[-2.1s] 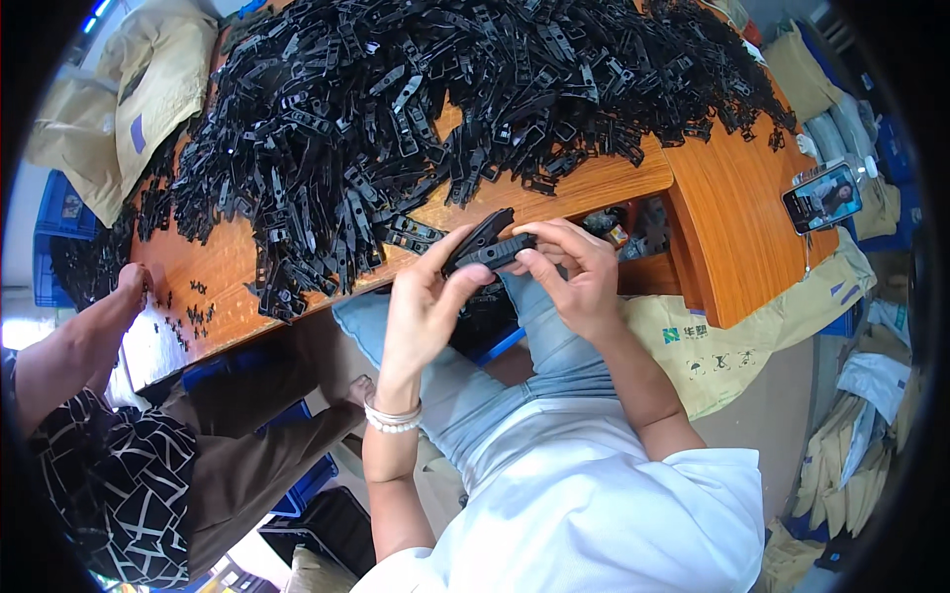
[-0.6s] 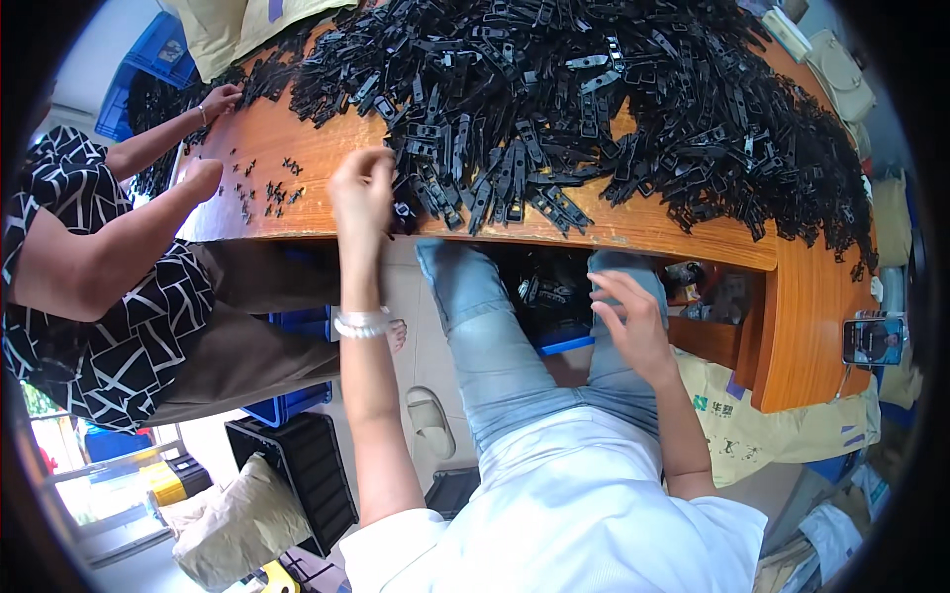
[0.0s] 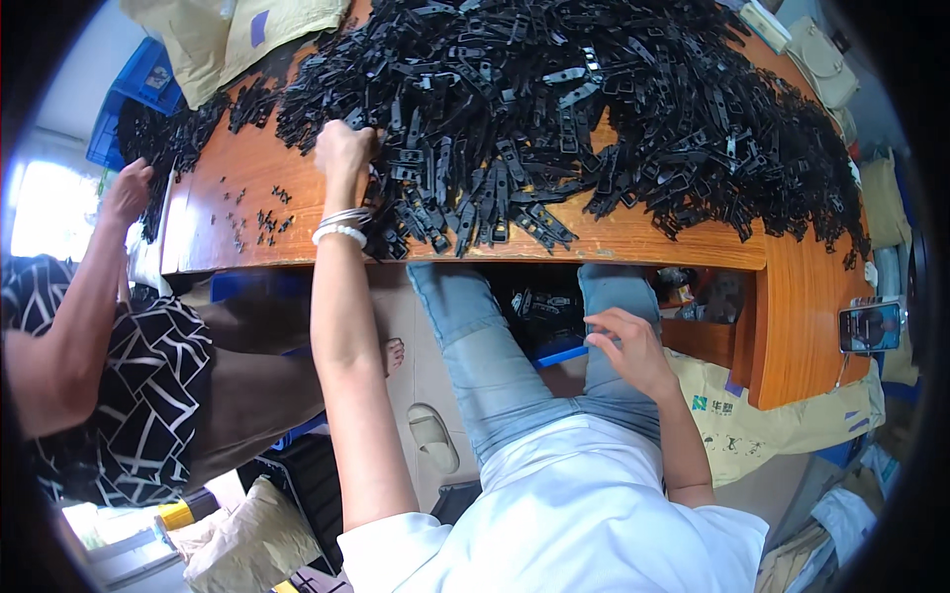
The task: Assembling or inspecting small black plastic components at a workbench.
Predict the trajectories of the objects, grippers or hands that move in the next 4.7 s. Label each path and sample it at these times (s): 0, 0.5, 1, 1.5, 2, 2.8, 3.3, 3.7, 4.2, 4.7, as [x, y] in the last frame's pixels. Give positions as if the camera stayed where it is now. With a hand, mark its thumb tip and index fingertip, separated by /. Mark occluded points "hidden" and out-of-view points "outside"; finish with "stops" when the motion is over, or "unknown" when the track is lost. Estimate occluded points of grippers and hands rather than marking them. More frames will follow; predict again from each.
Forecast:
black plastic clip: hidden [506, 204] [599, 255] hidden hidden hidden hidden hidden hidden hidden
small black rectangular plastic frame: hidden [657, 226] [650, 228] [644, 234] [644, 234] [644, 234] [644, 234] [644, 234] [644, 234] [614, 283]
left hand: [369, 129]/[351, 143] [501, 202]/[495, 173] [591, 262]/[600, 228] [595, 289]/[598, 255] [574, 303]/[578, 296] [361, 132]/[358, 141] [336, 134]/[340, 146] [350, 135]/[342, 142] [342, 139]/[339, 147] [573, 268]/[595, 258]
right hand: [595, 336]/[592, 318] [679, 244]/[682, 237] [671, 243]/[677, 234] [669, 315]/[660, 312] [692, 291]/[691, 283] [659, 248]/[658, 240] [661, 247]/[660, 240] [659, 246]/[658, 238] [659, 246]/[658, 237] [656, 282]/[642, 274]

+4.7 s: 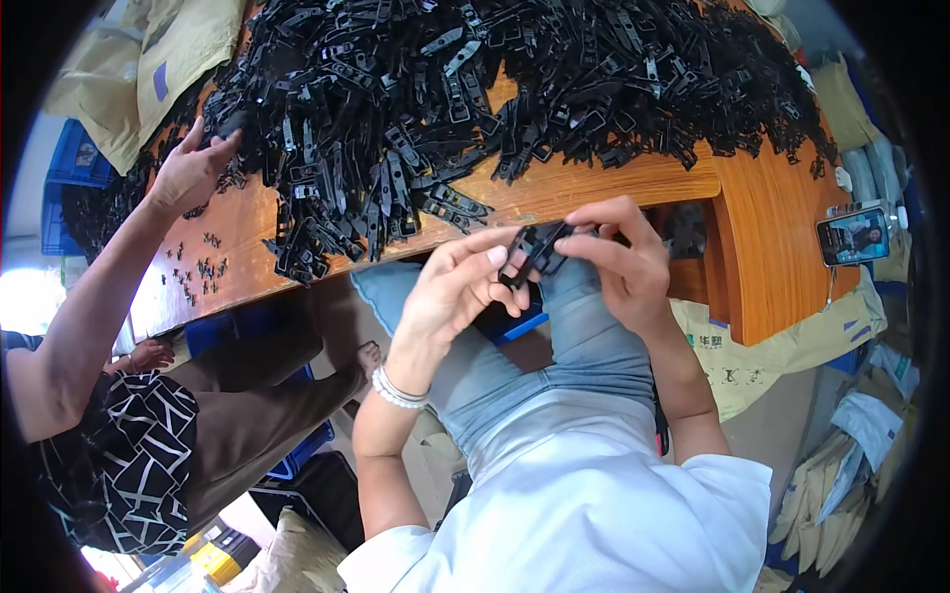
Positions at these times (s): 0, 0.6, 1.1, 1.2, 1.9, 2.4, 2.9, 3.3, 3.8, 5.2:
small black rectangular plastic frame: [552, 246] [535, 272] [598, 216] [593, 222] [568, 209] [561, 217] [577, 208] [567, 211] [583, 205] [541, 295]
black plastic cover plate: hidden hidden hidden hidden [534, 204] [542, 214] [561, 201] [553, 205] [579, 209] [528, 302]
left hand: [491, 246]/[518, 227] [520, 268]/[549, 250] [525, 154]/[512, 152] [517, 143]/[504, 145] [515, 182]/[532, 224] [575, 220]/[564, 229] [498, 69]/[491, 67] [469, 58]/[452, 58] [523, 183]/[535, 176] [415, 224]/[410, 203]
right hand: [591, 239]/[570, 236] [569, 264]/[550, 254] [613, 238]/[615, 226] [613, 236]/[613, 224] [590, 210]/[588, 207] [583, 222]/[581, 208] [606, 204]/[598, 188] [592, 209]/[585, 193] [625, 181]/[592, 164] [562, 295]/[541, 268]

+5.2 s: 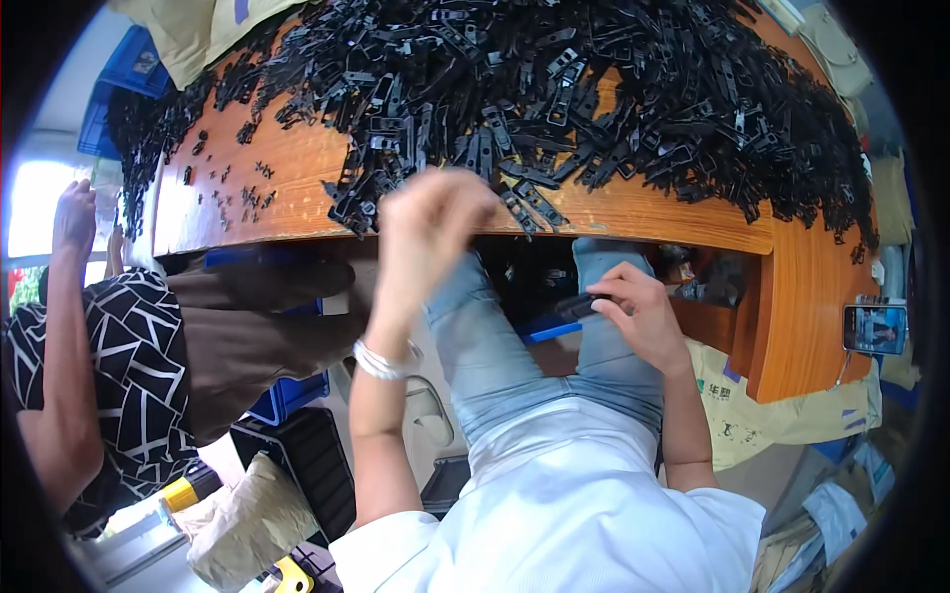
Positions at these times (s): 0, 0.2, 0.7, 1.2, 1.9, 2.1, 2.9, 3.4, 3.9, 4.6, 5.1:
black plastic clip: hidden hidden [326, 120] [600, 276] [625, 287] [637, 289] [594, 263] [599, 265] [636, 258] [655, 246] [616, 286]
small black rectangular plastic frame: hidden hidden hidden [691, 206] [638, 288] [645, 290] hidden hidden hidden hidden hidden
black plastic cover plate: hidden hidden hidden hidden hidden hidden [576, 262] [575, 263] [622, 252] [643, 247] [597, 293]
black plastic lever strip: hidden hidden hidden hidden hidden hidden hidden hidden hidden [611, 184] [605, 222]
left hand: [487, 205]/[485, 183] [333, 115]/[332, 113] [320, 112]/[321, 106] [595, 291]/[601, 258] [624, 311]/[628, 261] [598, 293]/[601, 255] [566, 254]/[566, 249] [611, 274]/[598, 279] [583, 73]/[576, 73] [581, 147]/[583, 148] [617, 234]/[593, 168]
right hand: [603, 309]/[590, 278] [599, 296]/[589, 272] [691, 216]/[697, 206] [697, 215]/[707, 207] [647, 310]/[644, 292] [650, 313]/[650, 293] [616, 275]/[617, 269] [620, 275]/[621, 260] [661, 268]/[653, 251] [686, 247]/[664, 228] [654, 282]/[637, 260]

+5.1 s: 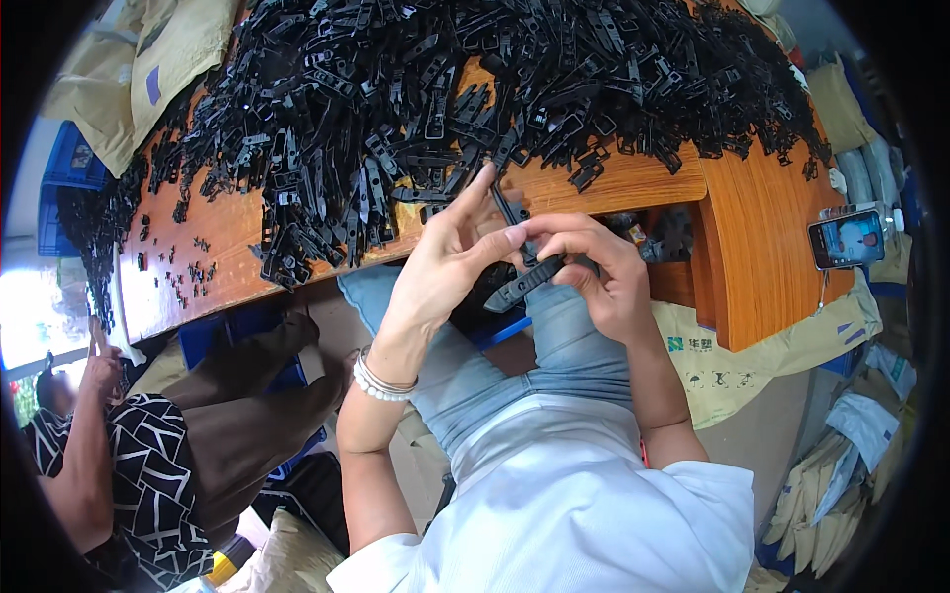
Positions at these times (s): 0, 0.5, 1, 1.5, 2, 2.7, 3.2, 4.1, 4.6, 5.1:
black plastic clip: [527, 283] [545, 258] [521, 271] hidden hidden hidden hidden hidden hidden hidden
black plastic cover plate: [508, 295] [533, 261] [508, 277] hidden hidden hidden hidden hidden hidden hidden
black plastic lever strip: [509, 219] [524, 239] [513, 261] hidden hidden hidden hidden hidden hidden hidden
black plastic clip: hidden hidden hidden hidden [212, 178] [525, 243] [577, 231] [540, 208] [537, 200] [541, 200]
left hand: [519, 230]/[489, 168] [519, 263]/[523, 235] [516, 295]/[511, 252] [247, 191]/[249, 187] [226, 176]/[219, 182] [540, 265]/[533, 227] [529, 202]/[534, 185] [480, 78]/[481, 72] [444, 90]/[438, 81] [487, 90]/[481, 77]
right hand: [562, 271]/[547, 250] [558, 267]/[560, 241] [550, 269]/[542, 238] [527, 285]/[514, 269] [603, 208]/[597, 202] [566, 240]/[561, 228] [580, 256]/[573, 237] [561, 217]/[553, 208] [557, 215]/[554, 200] [560, 216]/[558, 200]

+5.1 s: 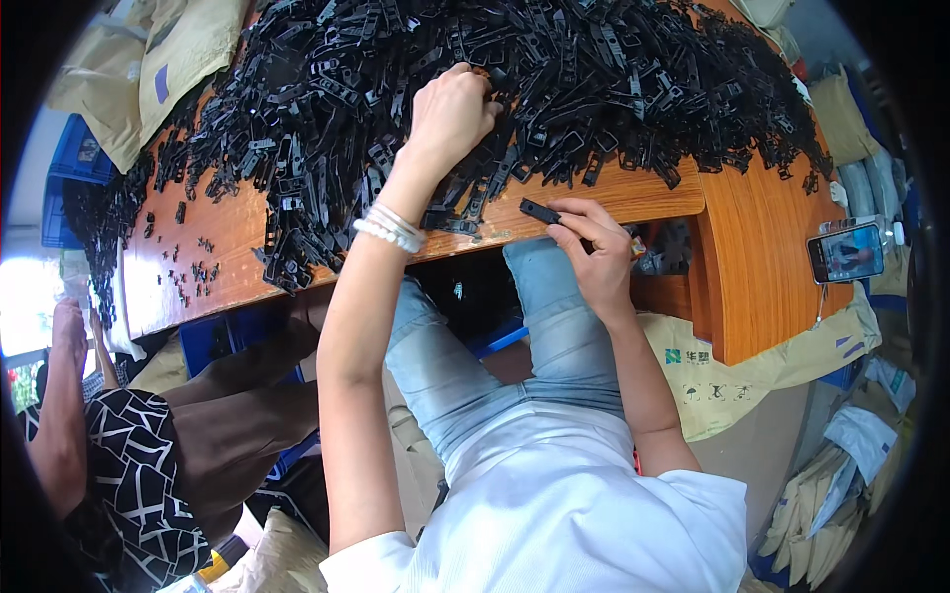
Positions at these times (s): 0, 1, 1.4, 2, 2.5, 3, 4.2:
black plastic clip: [540, 212] [541, 186] [652, 197] [629, 240] [574, 237] [566, 203] [541, 239]
narrow black plastic piece: hidden [579, 318] [576, 289] hidden hidden hidden hidden
black plastic cover plate: hidden hidden hidden hidden hidden [508, 179] [520, 238]
left hand: [489, 102]/[485, 88] [492, 178]/[511, 174] [572, 315]/[584, 308] [538, 296]/[539, 289] [452, 160]/[460, 150] [492, 191]/[500, 179] [481, 88]/[477, 88]
right hand: [558, 228]/[556, 212] [567, 191]/[558, 184] [680, 209]/[657, 194] [651, 241]/[637, 233] [593, 240]/[583, 238] [595, 205]/[577, 202] [563, 244]/[557, 225]

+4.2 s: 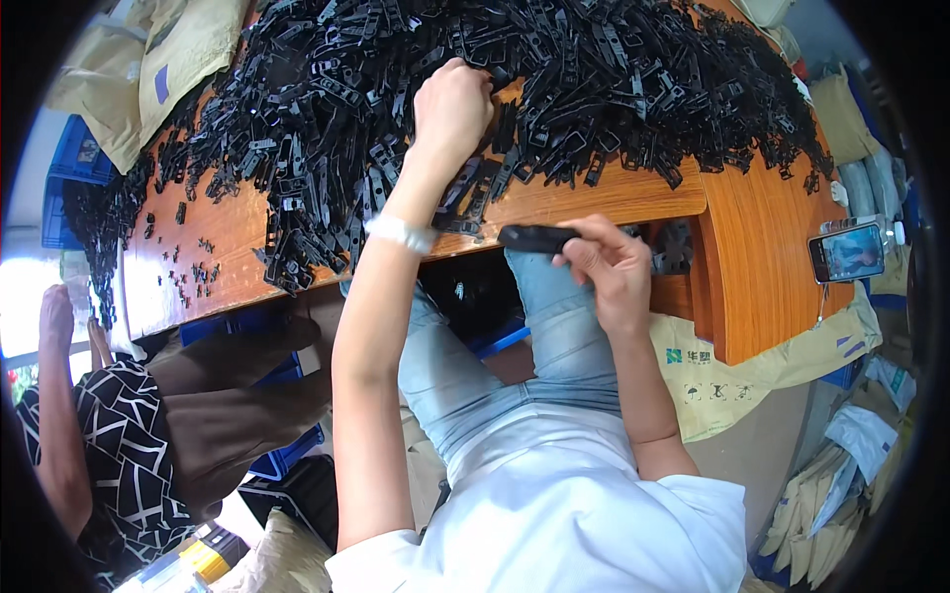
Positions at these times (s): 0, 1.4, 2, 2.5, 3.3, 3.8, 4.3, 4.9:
black plastic clip: [546, 239] [526, 259] [501, 320] hidden hidden hidden hidden hidden
black plastic cover plate: [525, 237] [512, 263] [494, 326] hidden hidden hidden hidden hidden
black plastic clip: hidden hidden hidden hidden [456, 237] [522, 299] [526, 298] [537, 277]
small black rectangular plastic frame: hidden hidden hidden hidden hidden [541, 301] [536, 300] [542, 263]
left hand: [486, 87]/[482, 87] [517, 279]/[515, 229] [403, 276]/[398, 257] [256, 183]/[257, 180] [462, 258]/[456, 220] [517, 296]/[547, 236] [510, 288]/[553, 243] [503, 279]/[514, 239]
right hand: [568, 243]/[562, 225] [543, 259]/[546, 213] [518, 300]/[504, 287] [529, 285]/[520, 277] [600, 178]/[608, 185] [573, 275]/[559, 280] [575, 279]/[552, 281] [554, 299]/[556, 276]

